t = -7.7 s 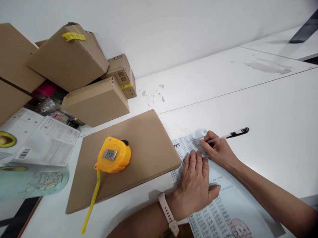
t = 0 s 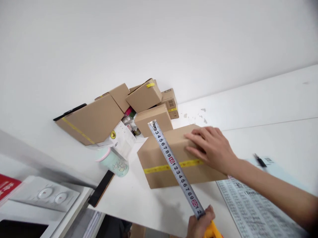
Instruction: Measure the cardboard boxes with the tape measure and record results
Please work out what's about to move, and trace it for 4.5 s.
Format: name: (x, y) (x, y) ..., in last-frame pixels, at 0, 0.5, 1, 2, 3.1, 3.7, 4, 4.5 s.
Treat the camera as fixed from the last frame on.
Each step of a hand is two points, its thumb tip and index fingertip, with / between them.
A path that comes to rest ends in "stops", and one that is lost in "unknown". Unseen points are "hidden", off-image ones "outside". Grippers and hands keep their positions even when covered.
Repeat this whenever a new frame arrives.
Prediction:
yellow tape measure: hidden hidden outside (226, 198) stops
black and white pen: (263, 167) (263, 167) (263, 167) (293, 167) (294, 164) stops
flat cardboard box with yellow tape: (180, 157) (172, 155) stops
right hand: (187, 146)/(185, 136) (313, 142)/(271, 139) outside/(278, 232) (272, 158)/(280, 160) (257, 168)/(268, 177) stops

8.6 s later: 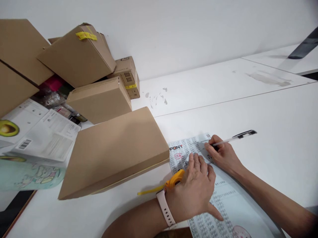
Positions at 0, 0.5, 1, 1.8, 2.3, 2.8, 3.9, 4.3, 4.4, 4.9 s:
yellow tape measure: (176, 179) (176, 179) (191, 215) (0, 195) (38, 174) (52, 166) (49, 151) (48, 152) (45, 154) outside
black and white pen: (232, 139) (191, 173) stops
left hand: (226, 223)/(209, 164) (205, 205)/(196, 168) (190, 237)/(182, 189) (6, 181)/(27, 170) (28, 167)/(46, 162) (43, 158)/(63, 152) (43, 141)/(58, 136) unknown
right hand: (205, 143)/(211, 148) (216, 143)/(202, 134) (206, 174)/(192, 180) (170, 113)/(176, 124) (149, 117)/(156, 128) (150, 118)/(155, 128) (148, 119)/(153, 129) (148, 120)/(153, 130) (150, 119)/(155, 129) (122, 101)/(135, 112)

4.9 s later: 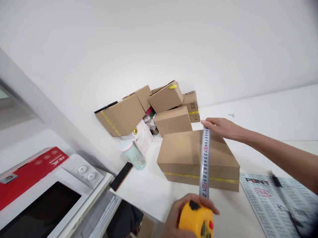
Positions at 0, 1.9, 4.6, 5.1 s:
yellow tape measure: (196, 221) (159, 188) hidden hidden
left hand: outside/(207, 206) (156, 189)/(158, 172) unknown
right hand: (202, 121)/(209, 130) (241, 158)/(228, 146) (246, 176)/(227, 162) unknown

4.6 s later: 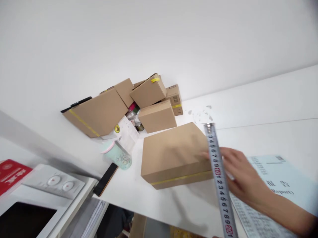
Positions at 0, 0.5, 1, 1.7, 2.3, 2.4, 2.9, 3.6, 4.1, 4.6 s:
yellow tape measure: hidden hidden hidden (253, 207) (236, 196) stops
black and white pen: (257, 183) (257, 183) (257, 183) outside outside outside outside stops

